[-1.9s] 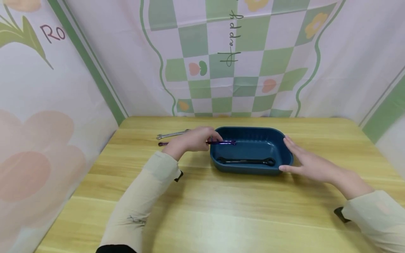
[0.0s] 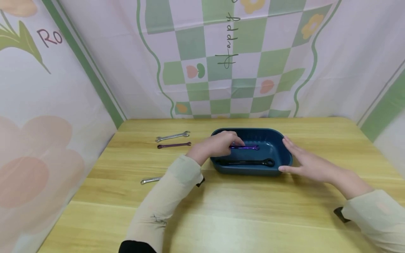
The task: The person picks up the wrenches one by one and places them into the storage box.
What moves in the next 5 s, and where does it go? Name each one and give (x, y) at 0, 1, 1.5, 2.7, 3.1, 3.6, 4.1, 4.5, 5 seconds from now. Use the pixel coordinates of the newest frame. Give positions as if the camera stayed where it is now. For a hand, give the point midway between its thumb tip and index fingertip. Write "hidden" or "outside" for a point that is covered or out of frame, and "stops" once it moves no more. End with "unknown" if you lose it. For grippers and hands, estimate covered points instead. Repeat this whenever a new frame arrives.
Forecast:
long blue-purple wrench: (238, 147) (243, 152) (244, 155) (244, 158) stops
left hand: (245, 147) (251, 153) (253, 155) (254, 158) (254, 158) (252, 158) (253, 157) (254, 157) (254, 152)

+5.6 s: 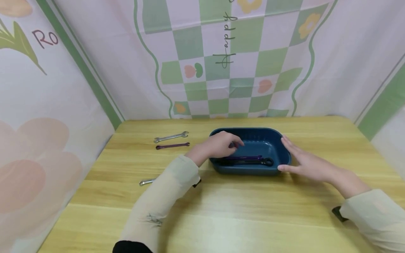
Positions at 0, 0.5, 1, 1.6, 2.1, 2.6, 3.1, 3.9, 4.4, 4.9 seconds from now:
left hand: (249, 147) (239, 146) (222, 149) (204, 157) (195, 171) (184, 175) (175, 177) (171, 179) stops

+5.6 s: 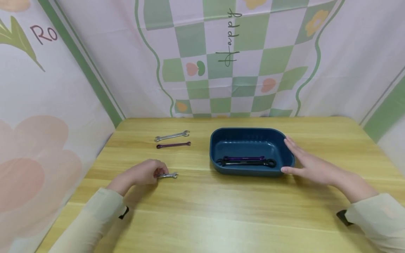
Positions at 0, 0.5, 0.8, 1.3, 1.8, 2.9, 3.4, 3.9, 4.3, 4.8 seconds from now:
silver combination wrench: (159, 176) (160, 170) (163, 166) (171, 160) (178, 157) (196, 149) (208, 145) (221, 146) (231, 146) (239, 149)
left hand: (168, 178) (169, 171) (171, 168) (181, 163) (188, 159) (205, 150) (217, 146) (229, 147) (239, 147) (248, 149)

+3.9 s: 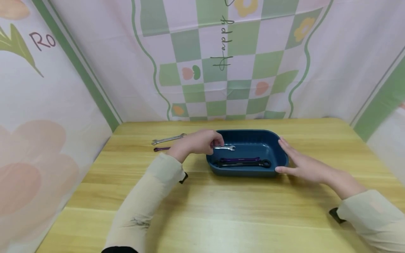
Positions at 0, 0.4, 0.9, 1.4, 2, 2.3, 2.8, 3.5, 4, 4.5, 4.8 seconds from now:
silver combination wrench: (216, 147) (226, 147) (235, 149) (240, 150) (244, 152) (244, 152) (242, 153) (238, 154) stops
left hand: (225, 148) (234, 148) (243, 150) (249, 150) (253, 153) (253, 153) (251, 155) stops

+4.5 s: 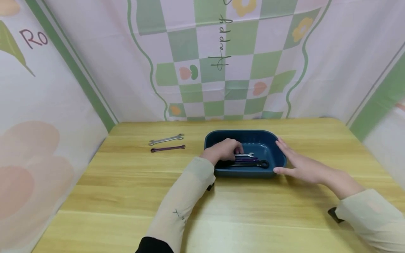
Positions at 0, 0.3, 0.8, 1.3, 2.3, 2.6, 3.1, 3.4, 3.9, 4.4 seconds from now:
left hand: (247, 156) (247, 155) (246, 153) (248, 153) (248, 143) (246, 139) (240, 136) (233, 137) (221, 139) (205, 144)

